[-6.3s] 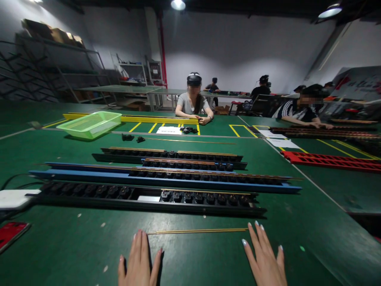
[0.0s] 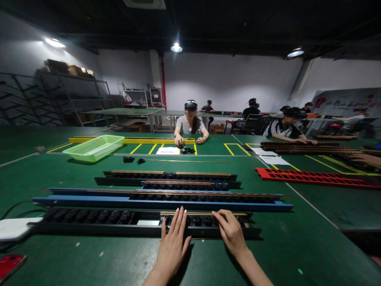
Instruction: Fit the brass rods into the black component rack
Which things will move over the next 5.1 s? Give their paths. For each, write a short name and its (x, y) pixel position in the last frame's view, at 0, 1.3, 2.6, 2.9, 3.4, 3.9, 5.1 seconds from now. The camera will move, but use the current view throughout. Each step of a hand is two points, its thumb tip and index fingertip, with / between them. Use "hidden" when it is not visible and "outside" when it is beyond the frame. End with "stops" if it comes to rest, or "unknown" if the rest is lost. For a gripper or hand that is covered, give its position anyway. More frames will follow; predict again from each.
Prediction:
left hand: (186, 231)/(188, 213) (186, 231)/(188, 212) (201, 230)/(203, 211) (200, 231)/(201, 210) stops
right hand: (223, 221)/(213, 213) (211, 223)/(213, 204) (195, 226)/(200, 203) (197, 229)/(200, 208) (205, 223)/(208, 206) (213, 225)/(216, 207) (224, 223)/(232, 206)

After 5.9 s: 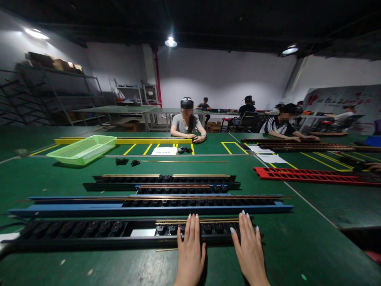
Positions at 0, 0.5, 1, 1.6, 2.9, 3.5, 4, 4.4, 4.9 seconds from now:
right hand: (232, 232)/(240, 214) (226, 234)/(235, 215) (223, 233)/(232, 215) (216, 232)/(226, 213) (206, 238)/(212, 217) (202, 240)/(207, 219) (198, 241)/(203, 218) (194, 240)/(199, 218) (196, 239)/(199, 218)

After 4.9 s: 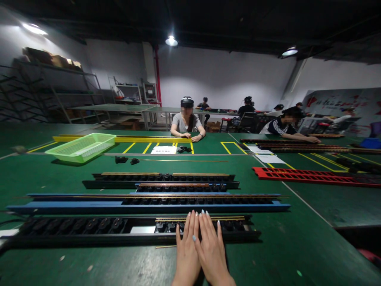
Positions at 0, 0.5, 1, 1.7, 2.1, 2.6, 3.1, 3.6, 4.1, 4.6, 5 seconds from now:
left hand: (197, 237)/(201, 217) (197, 239)/(200, 218) (192, 239)/(195, 217) (184, 235)/(185, 215) (180, 234)/(179, 215) (174, 233)/(168, 215) (165, 232)/(161, 215) (173, 233)/(167, 216) (180, 233)/(173, 215) (182, 233)/(178, 214) (182, 233)/(175, 216)

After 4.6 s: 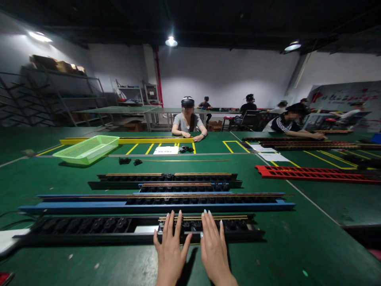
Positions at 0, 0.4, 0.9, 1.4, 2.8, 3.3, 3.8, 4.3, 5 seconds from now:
left hand: (185, 232)/(180, 214) (185, 231)/(177, 215) (182, 230)/(177, 215) (180, 230)/(177, 213) (178, 231)/(178, 214) (179, 230)/(178, 214) (186, 230)/(181, 212) (194, 234)/(192, 215) (197, 240)/(202, 218)

